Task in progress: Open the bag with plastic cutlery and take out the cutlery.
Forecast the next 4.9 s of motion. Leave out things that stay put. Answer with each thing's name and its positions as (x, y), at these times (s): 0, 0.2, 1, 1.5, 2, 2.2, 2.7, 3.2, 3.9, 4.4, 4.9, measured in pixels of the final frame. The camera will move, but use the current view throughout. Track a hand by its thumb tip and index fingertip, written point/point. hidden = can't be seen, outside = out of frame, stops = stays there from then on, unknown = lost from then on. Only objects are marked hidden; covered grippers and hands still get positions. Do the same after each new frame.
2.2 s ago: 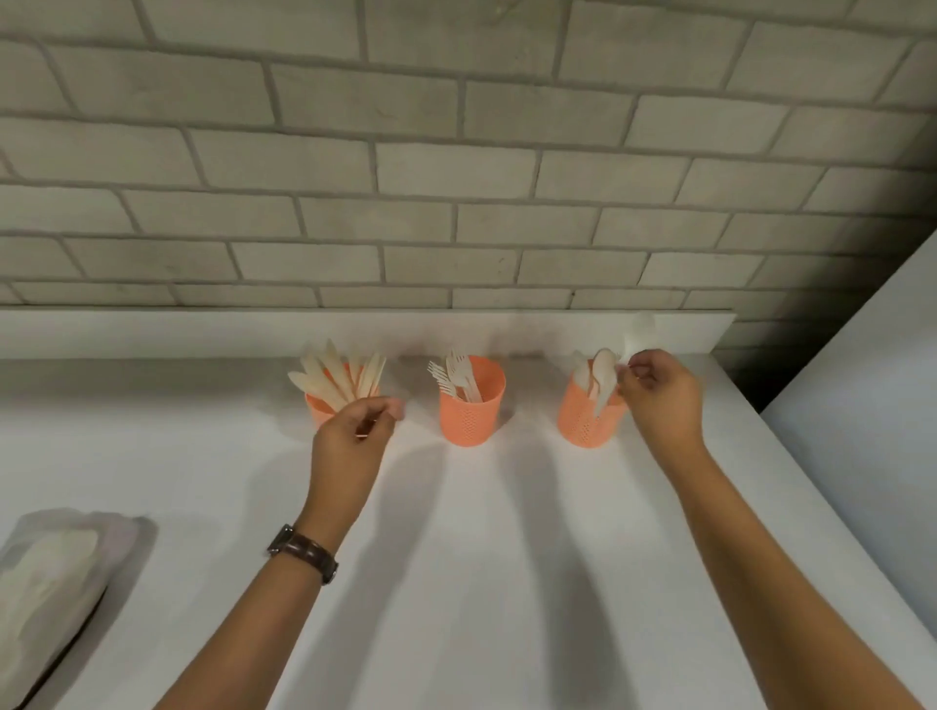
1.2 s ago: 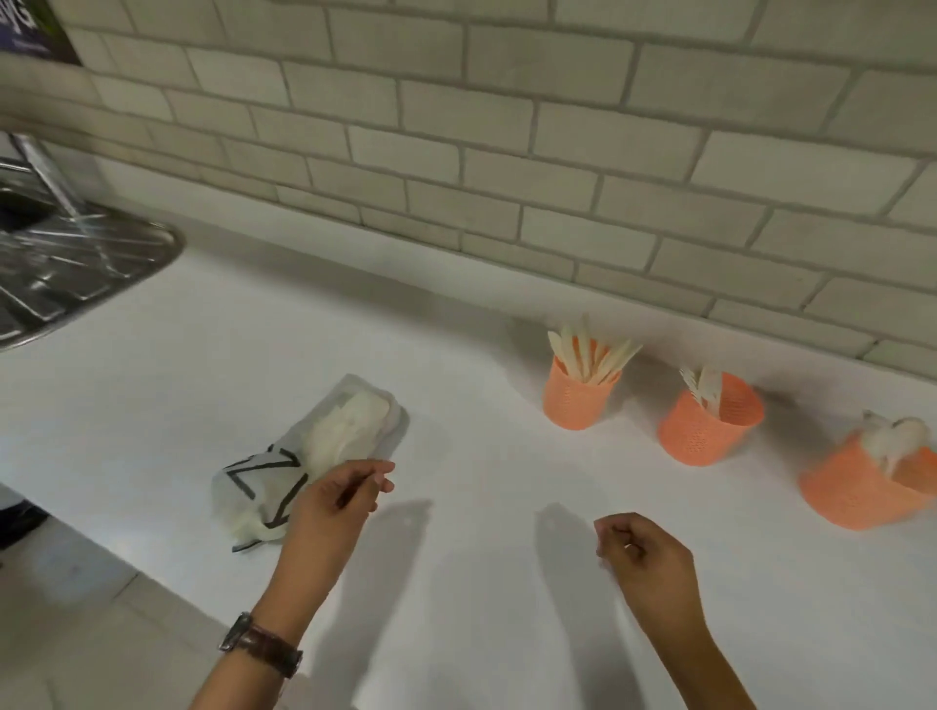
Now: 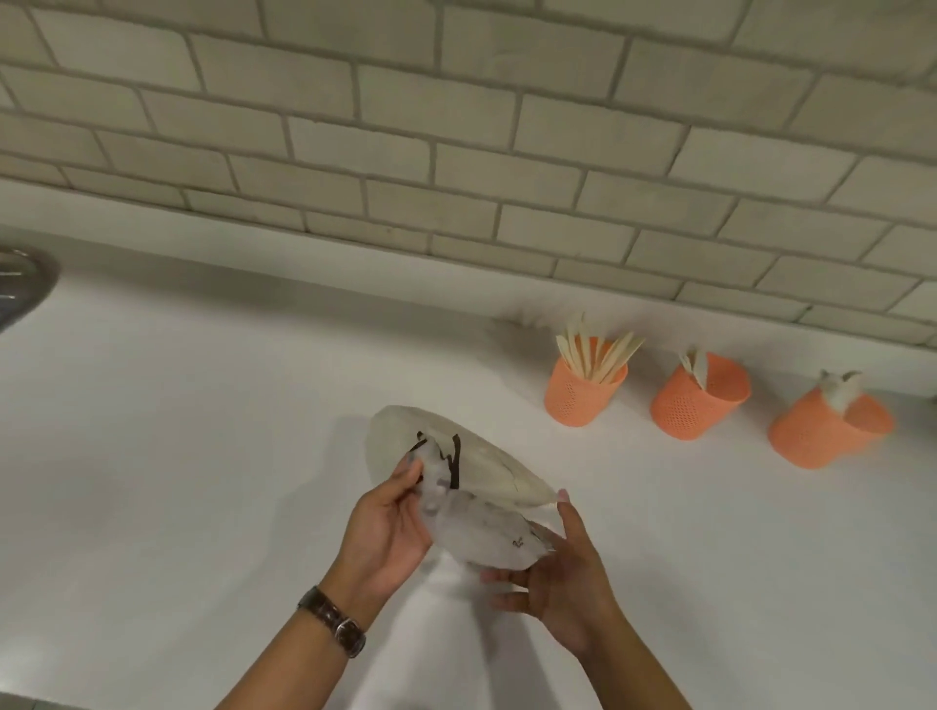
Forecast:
translucent plastic zip bag: (461, 490) (454, 487) (500, 459) (503, 518) (494, 502) (496, 479) (490, 512) (479, 488) (465, 525) (472, 533) (480, 549)
left hand: (438, 465)/(456, 442) (425, 460)/(450, 444) (515, 563)/(476, 485) (464, 463)/(489, 445) (450, 418)/(473, 405) (370, 375)/(386, 337) (415, 440)/(396, 448) (347, 438)/(381, 350) (335, 542)/(358, 472) (362, 493)/(397, 495) (395, 514)/(418, 507)
right hand: (552, 488)/(483, 520) (535, 468)/(474, 502) (622, 266)/(508, 302) (561, 484)/(585, 353) (560, 427)/(549, 405) (663, 386)/(656, 381) (615, 418)/(635, 411) (607, 440)/(600, 441) (593, 466)/(556, 458) (582, 490)/(594, 490) (582, 511)/(552, 500)

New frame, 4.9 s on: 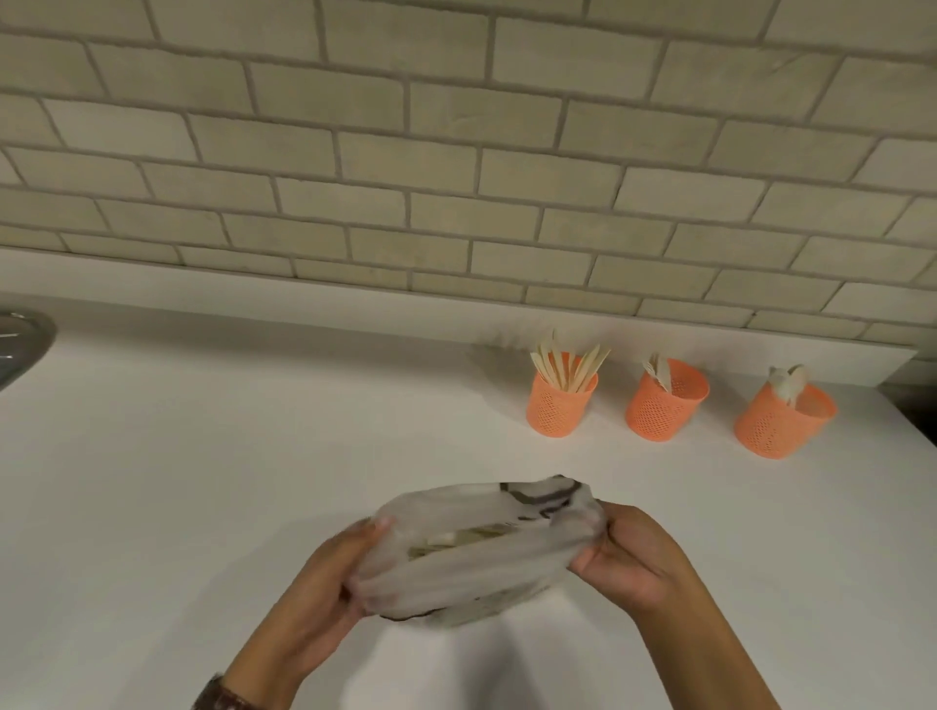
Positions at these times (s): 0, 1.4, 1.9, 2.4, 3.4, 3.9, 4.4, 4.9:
translucent plastic zip bag: (476, 552) (458, 518) (438, 532) (448, 552) (446, 552) (407, 510) (413, 505) (389, 512)
bunch of plastic cutlery, mostly knives: hidden hidden (451, 534) (451, 534) (451, 534) (451, 534) (451, 534) (401, 507)
left hand: (395, 508)/(415, 509) (394, 474)/(422, 480) (362, 549)/(367, 520) (361, 576)/(385, 491) (389, 560)/(393, 481) (422, 410)/(486, 429) (387, 518)/(410, 510) (373, 518)/(373, 489)
right hand: (560, 495)/(533, 489) (495, 452)/(490, 455) (519, 499)/(537, 483) (521, 525)/(516, 504) (518, 523)/(471, 479) (371, 666)/(397, 544) (455, 572)/(426, 551) (452, 612)/(423, 549)

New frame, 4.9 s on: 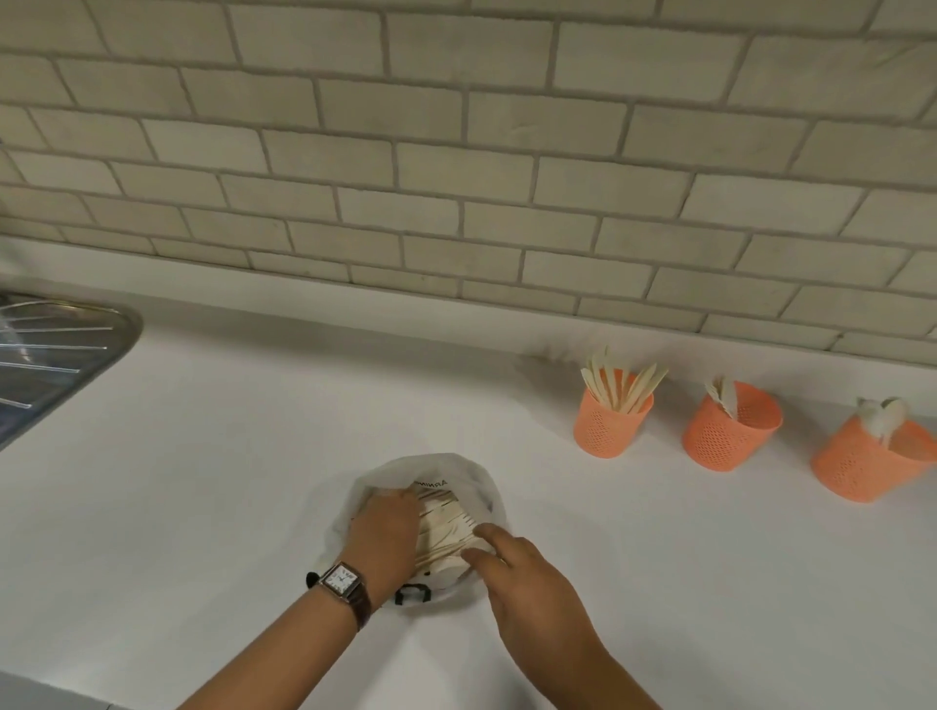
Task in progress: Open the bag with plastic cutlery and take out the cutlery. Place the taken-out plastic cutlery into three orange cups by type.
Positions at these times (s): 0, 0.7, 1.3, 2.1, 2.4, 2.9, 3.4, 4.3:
translucent plastic zip bag: (427, 524) (426, 542) (450, 527) (420, 540) stops
bunch of plastic cutlery, mostly knives: (439, 527) (440, 558) (435, 535) (688, 547) (893, 581) outside outside (856, 572)
pair of cream plastic knives: hidden hidden hidden hidden hidden hidden (870, 585) (769, 524)
left hand: (412, 528)/(413, 498) (425, 566)/(427, 546) (441, 552)/(446, 534) (674, 518)/(676, 541) (785, 535)/(780, 548) (911, 578)/(886, 577) (888, 567)/(833, 534) (687, 533)/(682, 517)
right hand: (486, 636)/(459, 568) (494, 546)/(482, 543) (528, 520)/(501, 498) (646, 559)/(678, 567) (752, 592)/(796, 591) (903, 601)/(892, 594) (862, 582)/(856, 579) (755, 530)/(755, 535)

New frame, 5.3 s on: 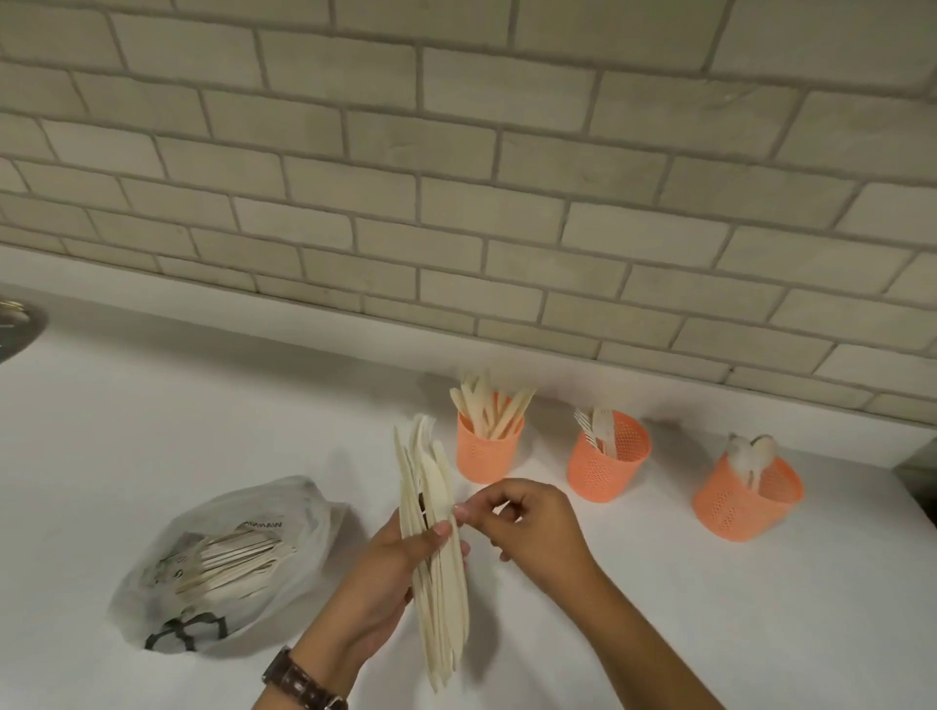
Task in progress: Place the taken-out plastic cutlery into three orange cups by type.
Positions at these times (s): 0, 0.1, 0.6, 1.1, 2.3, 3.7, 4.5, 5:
bunch of plastic cutlery, mostly knives: (433, 553) (455, 557) (500, 563) (476, 561) (477, 552) (456, 551) (391, 544) (386, 529)
cream plastic knife: hidden hidden (523, 567) (513, 546) hidden hidden hidden hidden
white plastic fork: hidden hidden hidden (491, 488) (546, 487) hidden hidden hidden
few cream plastic knives: hidden hidden hidden hidden hidden (473, 537) (502, 419) (505, 403)
white plastic spoon: hidden hidden hidden hidden (490, 461) (470, 463) (385, 463) (377, 444)
left hand: (452, 521)/(460, 503) (484, 524)/(483, 506) (536, 544)/(539, 517) (497, 532)/(502, 507) (498, 524)/(505, 514) (479, 524)/(490, 512) (407, 507)/(421, 496) (404, 491)/(420, 478)
right hand: (452, 507)/(464, 512) (465, 523)/(475, 527) (526, 525)/(527, 537) (524, 512)/(519, 519) (550, 470)/(552, 492) (474, 494)/(484, 498) (523, 375)/(528, 378) (498, 393)/(509, 373)

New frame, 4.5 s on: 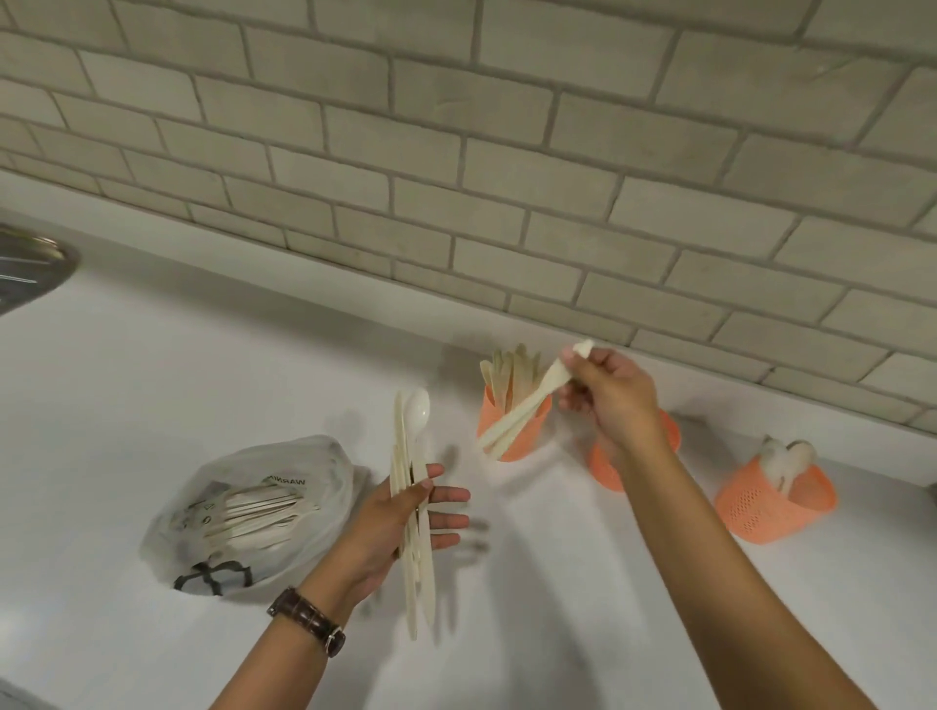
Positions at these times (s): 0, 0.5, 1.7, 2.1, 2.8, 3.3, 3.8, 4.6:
bunch of plastic cutlery, mostly knives: (414, 512) (410, 497) (414, 508) (492, 528) (648, 569) (683, 599) (605, 602) (529, 327)
white plastic spoon: (417, 432) (411, 413) (438, 425) (546, 461) (882, 461) (904, 505) hidden hidden
white plastic fork: hidden hidden hidden hidden (669, 529) (708, 556) (755, 418) hidden
left hand: (432, 478)/(446, 468) (431, 462)/(446, 450) (440, 503)/(473, 471) (519, 539)/(552, 519) (689, 566)/(715, 545) (721, 607)/(744, 583) (638, 574)/(664, 548) (526, 347)/(548, 318)
right hand: (561, 356)/(567, 359) (531, 372)/(543, 352) (545, 362)/(546, 350) (560, 450)/(565, 451) (900, 437)/(907, 435) (720, 534)/(714, 542) (772, 393)/(783, 405) (658, 542)/(660, 525)

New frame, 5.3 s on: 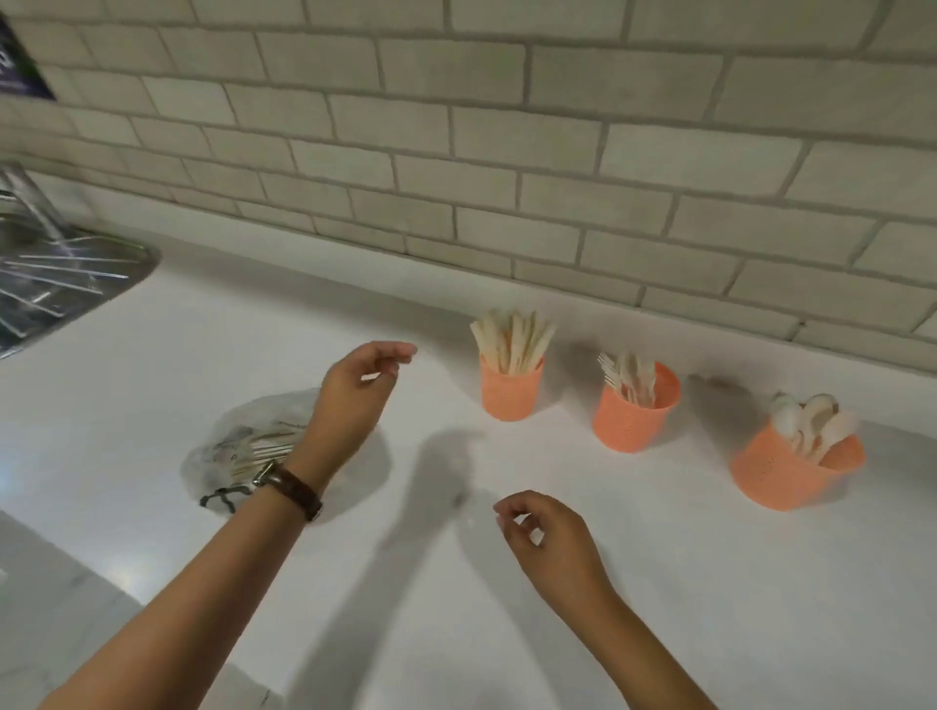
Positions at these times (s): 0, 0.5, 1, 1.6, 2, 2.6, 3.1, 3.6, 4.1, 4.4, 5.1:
translucent plastic zip bag: (256, 457) (256, 457) (274, 423) (277, 421) (282, 420) (307, 420) (293, 439) stops
bunch of plastic spoons and forks: hidden hidden (313, 428) (333, 426) (334, 421) (292, 422) (224, 362) (408, 432) (643, 498) (712, 525) (589, 462)
white plastic fork: hidden hidden hidden hidden hidden hidden hidden hidden (646, 487) (765, 476) (662, 380)
left hand: (389, 369)/(415, 351) (242, 469)/(273, 466) (285, 452)/(290, 411) (307, 445)/(310, 417) (298, 438)/(304, 425) (281, 435)/(274, 414) (233, 353)/(244, 355) (425, 430)/(434, 427) (664, 506)/(674, 482) (736, 535)/(743, 512) (600, 462)/(607, 475)
right hand: (501, 518)/(493, 518) (287, 463)/(314, 455) (339, 428)/(312, 376) (336, 424)/(307, 370) (341, 424)/(313, 376) (356, 420)/(337, 376) (332, 413)/(321, 383) (411, 429)/(410, 446) (662, 479)/(666, 490) (782, 460)/(777, 456) (698, 358)/(712, 335)

